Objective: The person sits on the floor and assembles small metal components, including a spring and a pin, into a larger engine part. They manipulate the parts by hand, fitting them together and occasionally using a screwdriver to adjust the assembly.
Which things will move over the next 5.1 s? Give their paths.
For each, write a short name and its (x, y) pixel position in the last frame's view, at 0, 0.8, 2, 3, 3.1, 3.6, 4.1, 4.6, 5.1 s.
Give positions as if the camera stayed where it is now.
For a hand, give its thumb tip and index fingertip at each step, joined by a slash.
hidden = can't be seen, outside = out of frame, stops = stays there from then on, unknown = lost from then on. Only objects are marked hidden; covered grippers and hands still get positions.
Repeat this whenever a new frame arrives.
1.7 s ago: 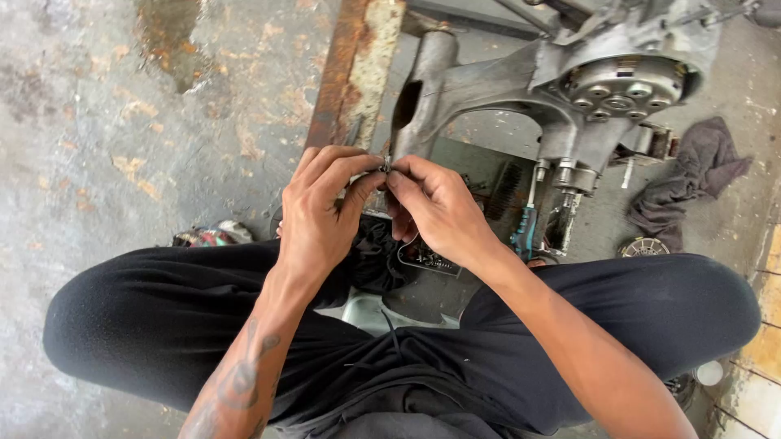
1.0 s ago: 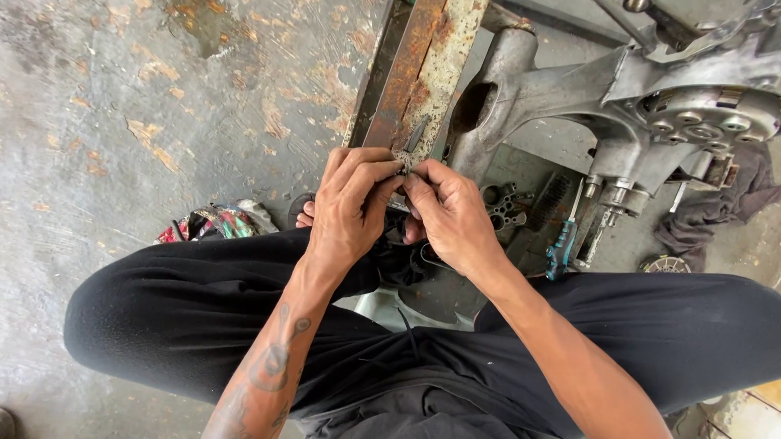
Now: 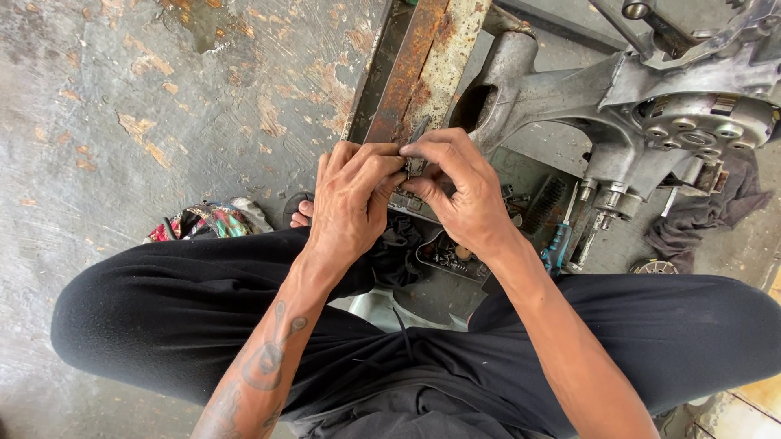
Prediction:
small metal pin and spring assembly: (411, 166) (414, 167) (409, 171) (407, 166) (408, 166) (407, 163) (405, 164) (407, 161) (390, 161)
left hand: (399, 178)/(402, 168) (399, 178)/(404, 164) (401, 184)/(407, 168) (400, 178)/(405, 162) (401, 177)/(405, 160) (398, 174)/(403, 160) (401, 174)/(402, 158) (401, 173)/(403, 158) (383, 163)/(381, 148)
right hand: (405, 183)/(405, 150) (406, 180)/(411, 153) (410, 180)/(420, 162) (408, 173)/(413, 154) (409, 171)/(414, 152) (407, 171)/(412, 149) (411, 169)/(410, 151) (412, 173)/(411, 150) (396, 182)/(407, 159)

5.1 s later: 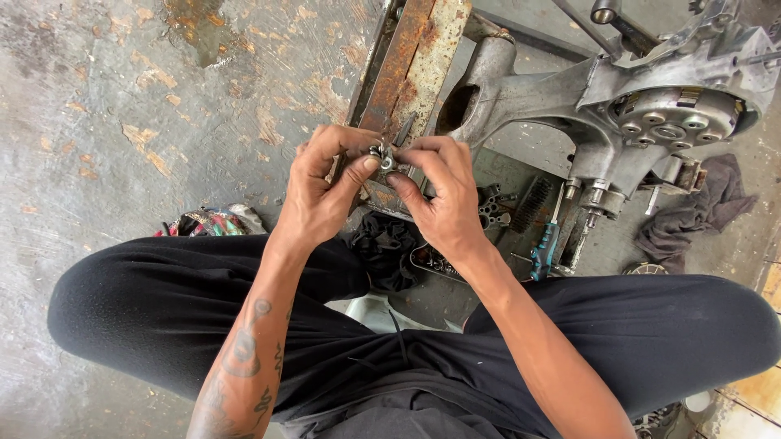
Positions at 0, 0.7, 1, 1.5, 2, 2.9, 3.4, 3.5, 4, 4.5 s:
right hand: (390, 179)/(400, 157) (385, 176)/(393, 154) (382, 175)/(394, 152) (381, 174)/(392, 154) (384, 171)/(397, 157) (383, 165)/(393, 147) (378, 163)/(392, 147) (378, 164)/(392, 148) (374, 165)/(387, 148) (383, 163)/(398, 151)

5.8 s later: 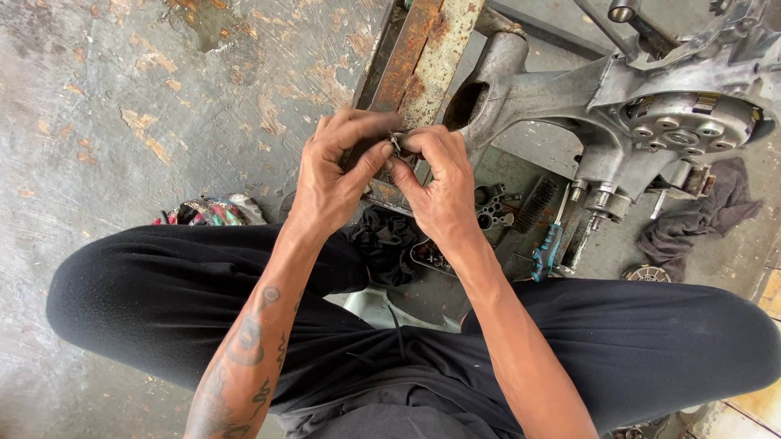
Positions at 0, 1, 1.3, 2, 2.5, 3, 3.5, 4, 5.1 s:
left hand: (390, 150)/(395, 121) (391, 148)/(388, 135) (389, 149)/(382, 140) (386, 152)/(385, 134) (384, 144)/(385, 137) (386, 147)/(380, 132) (386, 145)/(386, 139) (383, 148)/(383, 143) (382, 152)/(387, 133)

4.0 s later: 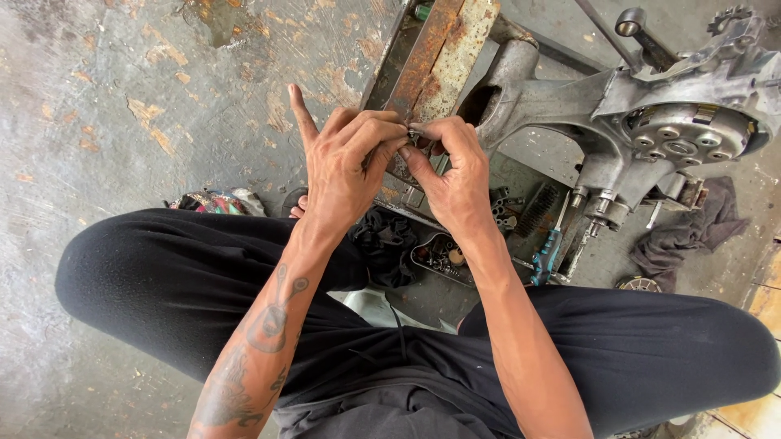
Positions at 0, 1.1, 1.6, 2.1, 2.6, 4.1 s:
small metal pin and spring assembly: (412, 135) (411, 136) (516, 146) (761, 189) (735, 169) (660, 163)
left hand: (402, 138)/(402, 133) (401, 142)/(407, 123) (504, 143)/(517, 119) (737, 175)/(744, 163) (717, 189)/(751, 142) (634, 163)/(646, 151)
right hand: (400, 151)/(415, 133) (399, 152)/(418, 131) (495, 182)/(536, 126) (736, 216)/outside (717, 200)/(755, 163) (666, 194)/(698, 168)

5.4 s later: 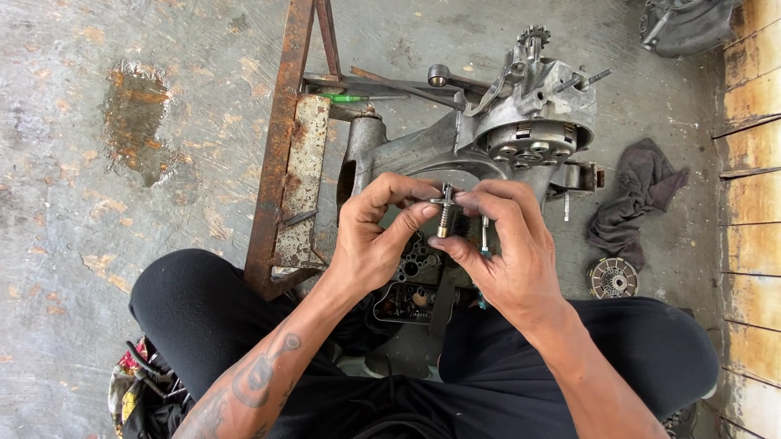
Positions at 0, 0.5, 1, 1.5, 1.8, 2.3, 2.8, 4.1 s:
left hand: (432, 210)/(433, 196) (433, 217)/(433, 209) (430, 207)/(429, 193) (442, 224)/(448, 204) (447, 228)/(448, 193) (441, 217)/(449, 183) (433, 211)/(451, 191) (438, 219)/(450, 187)
right hand: (433, 244)/(467, 196) (430, 246)/(460, 217) (427, 240)/(464, 193) (449, 225)/(456, 210) (450, 226)/(457, 214) (453, 222)/(463, 205) (455, 225)/(462, 200) (458, 214)/(483, 196)

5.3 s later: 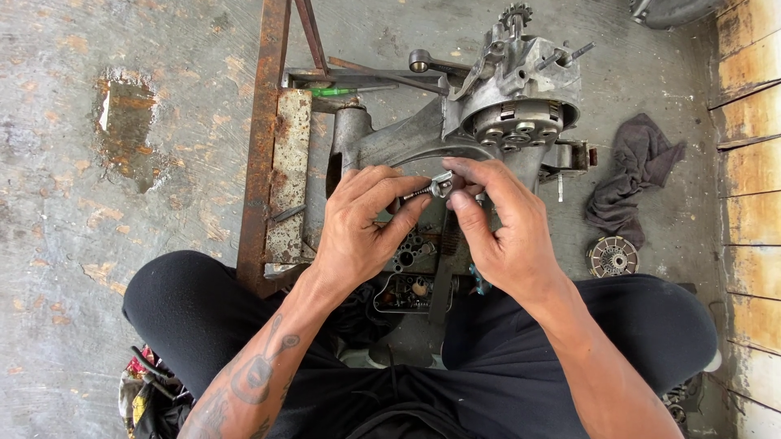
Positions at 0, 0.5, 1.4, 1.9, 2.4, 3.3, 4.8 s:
small metal pin and spring assembly: (437, 185) (440, 188) (422, 210) (419, 208) (430, 202) (435, 200) (438, 191)
left hand: (425, 204)/(424, 182) (425, 208)/(425, 182) (423, 208)/(415, 219) (420, 209)/(421, 216) (434, 216)/(426, 217) (415, 205)/(422, 200) (424, 205)/(426, 205)
right hand: (455, 194)/(449, 164) (439, 203)/(450, 164) (435, 210)/(429, 184) (425, 219)/(427, 186) (443, 201)/(434, 180) (431, 214)/(452, 179) (435, 206)/(456, 181)

